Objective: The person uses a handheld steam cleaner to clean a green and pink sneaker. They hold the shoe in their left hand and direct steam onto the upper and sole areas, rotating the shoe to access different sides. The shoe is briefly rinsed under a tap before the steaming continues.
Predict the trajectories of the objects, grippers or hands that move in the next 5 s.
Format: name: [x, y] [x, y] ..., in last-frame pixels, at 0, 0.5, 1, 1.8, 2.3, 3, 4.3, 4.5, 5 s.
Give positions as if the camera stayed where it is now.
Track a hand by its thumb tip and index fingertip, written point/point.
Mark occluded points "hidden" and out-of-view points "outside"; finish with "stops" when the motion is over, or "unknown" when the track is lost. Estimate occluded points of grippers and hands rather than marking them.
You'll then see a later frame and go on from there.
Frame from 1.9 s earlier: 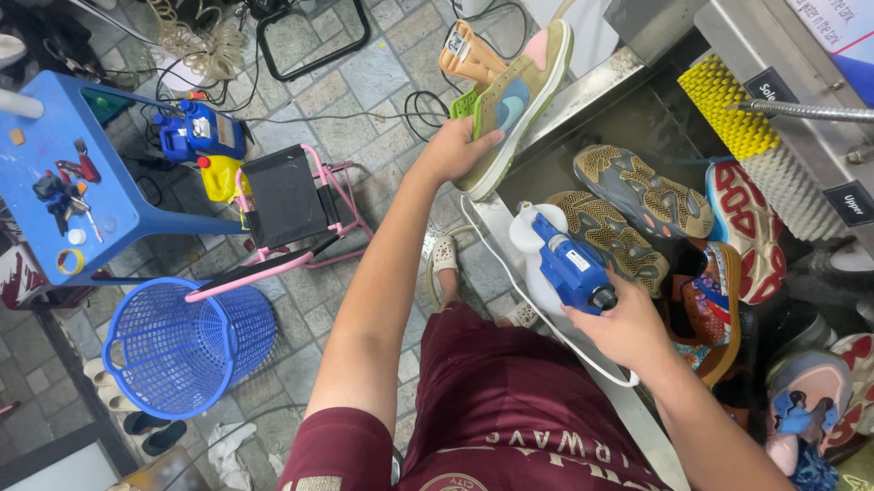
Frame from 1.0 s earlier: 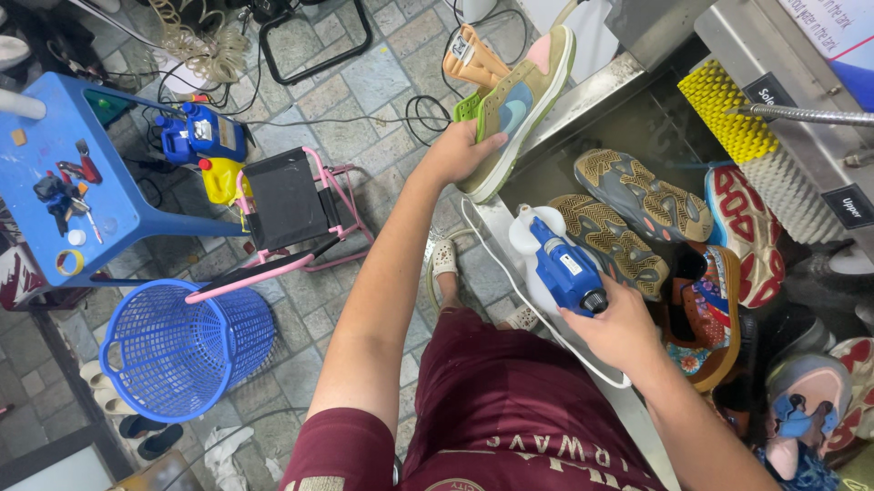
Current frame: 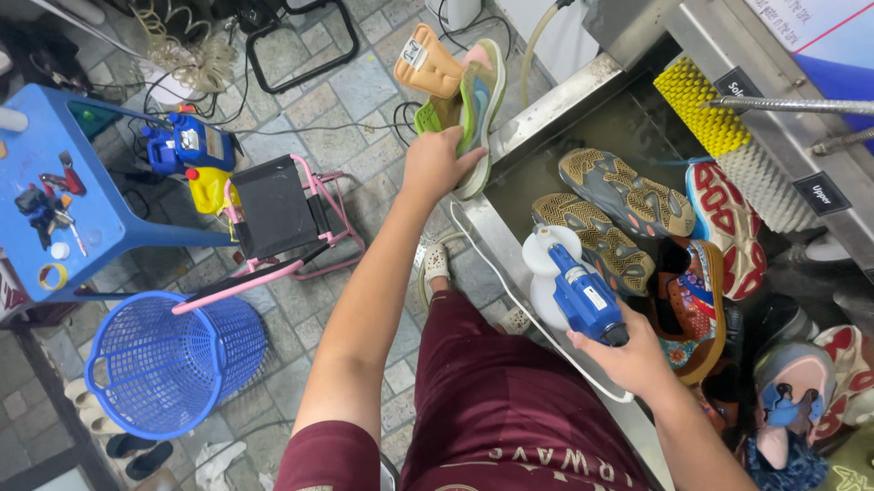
green and pink sneaker: [471, 115] [483, 136] [489, 138] [478, 136] [480, 135] [482, 136] [483, 128] stops
blue handheld steam cleaner with white tank: [578, 291] [569, 288] [564, 269] [553, 273] [552, 273] [552, 271] [577, 285] [575, 286] [569, 280]
left hand: [487, 152]/[457, 148] [503, 131]/[497, 129] [515, 130]/[503, 139] [501, 128]/[491, 132] [503, 126]/[494, 129] [503, 127]/[492, 130] [506, 151]/[490, 144] [514, 139]/[490, 136] [516, 135]/[496, 136]
right hand: [572, 336]/[579, 299] [557, 332]/[572, 305] [556, 315]/[568, 289] [548, 319]/[555, 298] [546, 320]/[557, 301] [546, 317]/[555, 296] [567, 329]/[578, 315] [566, 329]/[577, 305] [561, 324]/[573, 309]

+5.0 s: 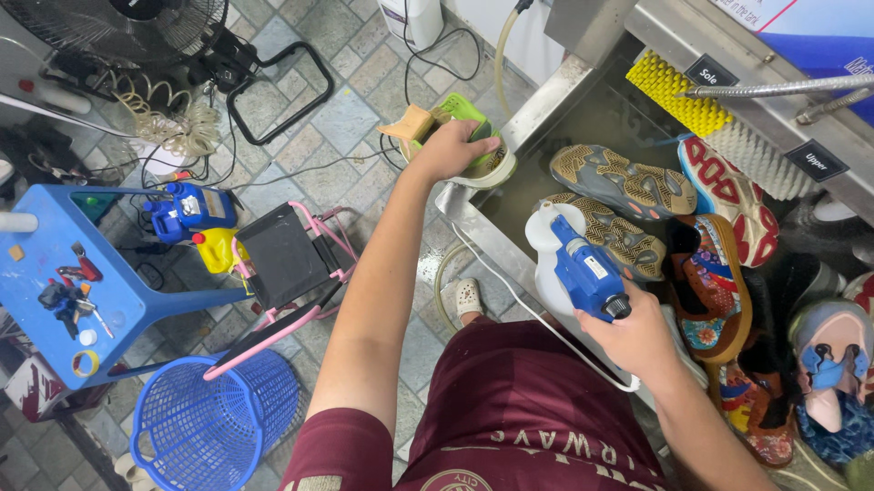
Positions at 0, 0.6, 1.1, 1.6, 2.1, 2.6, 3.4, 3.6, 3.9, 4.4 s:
green and pink sneaker: [467, 139] [468, 140] [468, 141] [470, 140] [472, 140] [443, 178] stops
left hand: [498, 143]/[480, 147] [499, 143]/[482, 148] [501, 142]/[486, 148] [502, 143]/[489, 148] [493, 174]/[484, 143] [497, 149]/[471, 150] stops
right hand: [580, 313]/[588, 295] [573, 316]/[583, 286] [570, 317]/[577, 285] [570, 317]/[578, 286] [584, 325]/[594, 296] [577, 313]/[584, 293] [575, 304]/[583, 285] [570, 308]/[575, 295] [569, 305]/[575, 293] [569, 303]/[575, 283]

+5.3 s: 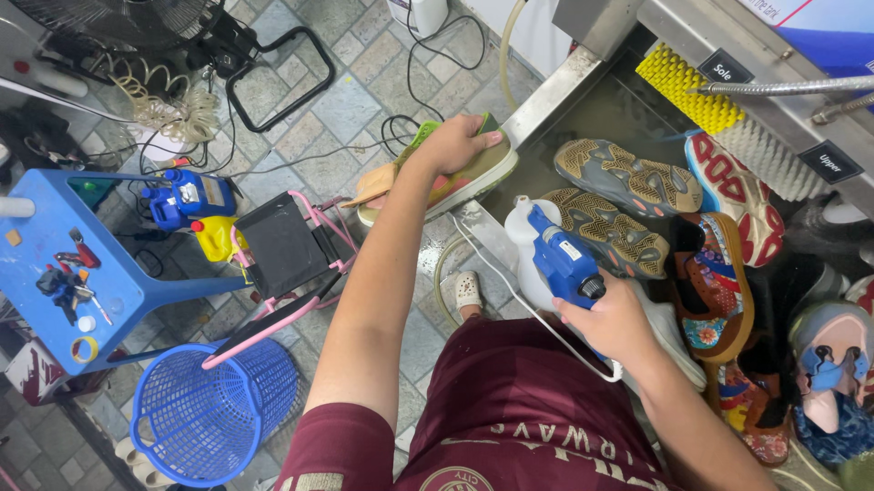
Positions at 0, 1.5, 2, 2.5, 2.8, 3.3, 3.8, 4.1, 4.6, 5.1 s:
green and pink sneaker: [447, 170] [465, 149] [485, 145] stops
blue handheld steam cleaner with white tank: [557, 256] [563, 269] [590, 268] [594, 251] [587, 251] [588, 247] [575, 253] [580, 248] [565, 256] [560, 258]
left hand: [500, 137]/[483, 145] [476, 163]/[476, 108] [488, 156]/[482, 145] [480, 139]/[487, 139] [477, 139]/[485, 136] [477, 143]/[483, 144] stops
right hand: [558, 303]/[562, 286] [566, 312]/[569, 289] [576, 308]/[582, 289] [587, 298]/[595, 285] [582, 296]/[590, 278] [580, 292]/[589, 280] [571, 297]/[580, 284] [574, 292]/[583, 276] [564, 299]/[571, 289] [560, 301]/[567, 288]

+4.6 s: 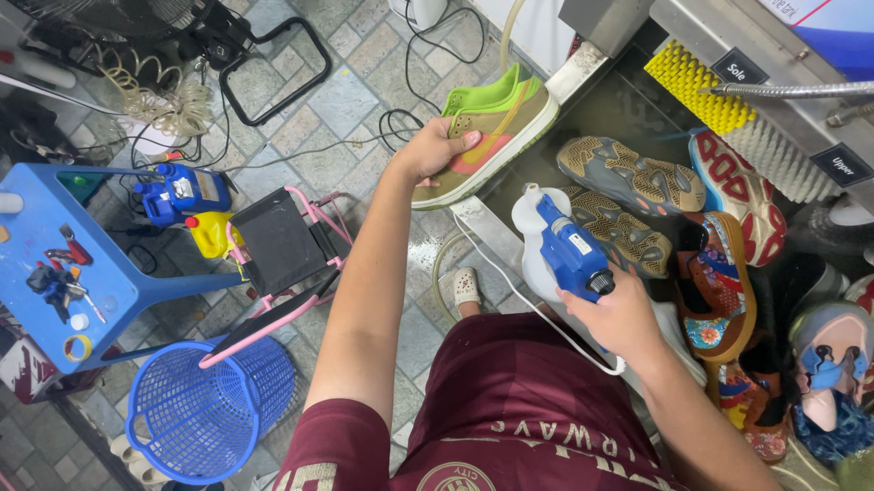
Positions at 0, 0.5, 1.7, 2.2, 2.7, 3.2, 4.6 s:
blue handheld steam cleaner with white tank: [565, 251] [560, 252] [555, 252] [550, 253] [539, 259] [572, 238] [539, 263]
left hand: [482, 135]/[487, 136] [480, 135]/[483, 136] [482, 134]/[486, 134] [482, 133]/[486, 133] [484, 127]/[492, 125] [482, 133]/[485, 135] [485, 116]/[490, 124]
right hand: [564, 293]/[570, 283] [559, 296]/[567, 282] [557, 296]/[563, 280] [553, 298]/[559, 276] [545, 301]/[553, 264] [566, 280]/[575, 266] [549, 308]/[555, 283]

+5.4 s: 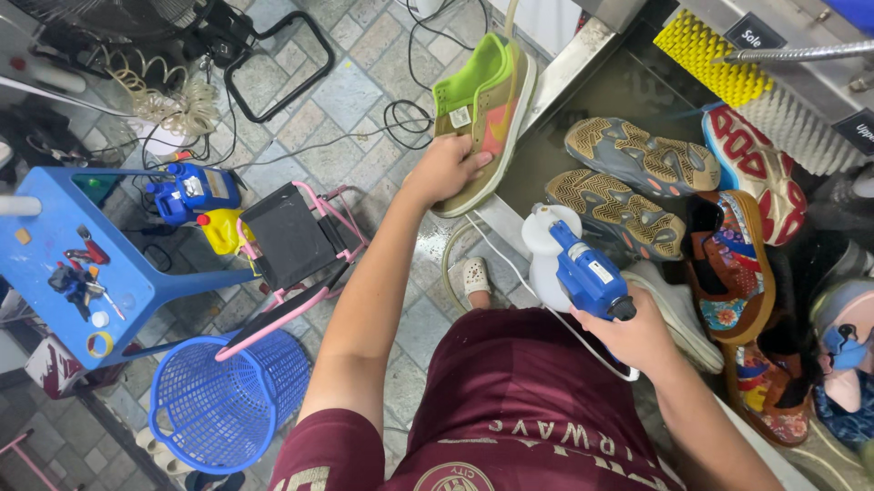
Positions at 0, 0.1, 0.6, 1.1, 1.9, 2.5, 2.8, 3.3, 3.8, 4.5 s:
green and pink sneaker: [485, 123] [488, 127] [468, 134] [464, 136] [466, 138] [465, 134] [466, 134] [466, 133] [448, 132] [449, 135]
blue handheld steam cleaner with white tank: [580, 271] [582, 269] [586, 263] [590, 253] [587, 247] [548, 280] [553, 278] [559, 271] [581, 279] [577, 277]
left hand: [487, 159]/[470, 167] [489, 157]/[492, 163] [477, 159]/[484, 158] [471, 160]/[477, 162] [474, 160]/[478, 166] [473, 158]/[480, 157] [474, 158]/[478, 160] [474, 158]/[472, 166] [478, 129]/[461, 144] [472, 114]/[467, 117]
right hand: [576, 313]/[584, 301] [576, 313]/[587, 306] [590, 309]/[595, 282] [593, 300]/[601, 275] [589, 295]/[597, 282] [563, 324]/[566, 287] [567, 321]/[572, 286] [570, 315]/[573, 290] [588, 322]/[592, 289] [585, 318]/[591, 286]

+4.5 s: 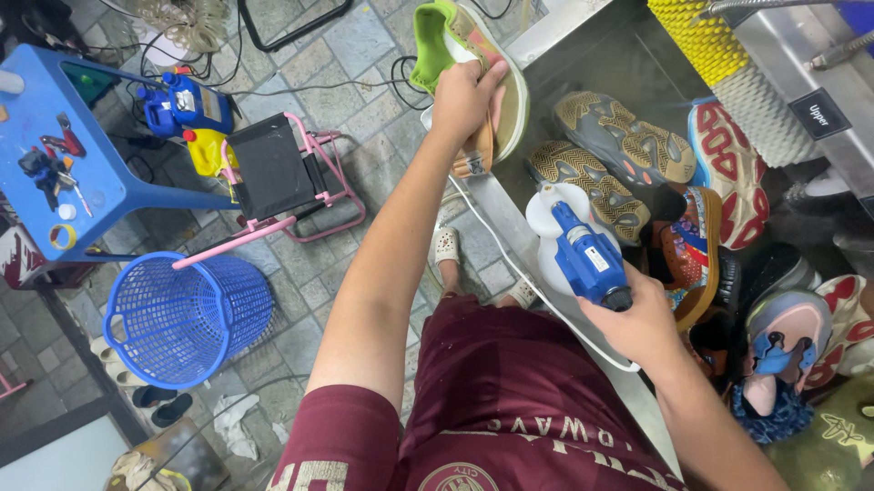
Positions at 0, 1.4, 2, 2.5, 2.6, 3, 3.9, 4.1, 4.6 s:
green and pink sneaker: [474, 85] [478, 92] [500, 75] [480, 80] [472, 79] stops
blue handheld steam cleaner with white tank: [582, 255] [580, 256] [626, 255] [623, 257] [622, 250] [614, 234] [592, 240] [583, 244] [586, 243]
left hand: [503, 64]/[496, 67] [502, 56]/[489, 74] [497, 136]/[496, 116] [516, 83]/[497, 73] [512, 79]/[491, 67] [504, 85]/[490, 73] [506, 82]/[489, 69] stops
right hand: [582, 298]/[593, 267] [581, 301]/[592, 267] [611, 298]/[621, 281] [610, 301]/[620, 285] [609, 295]/[619, 277] [602, 279]/[613, 262] [584, 286]/[598, 255] stops

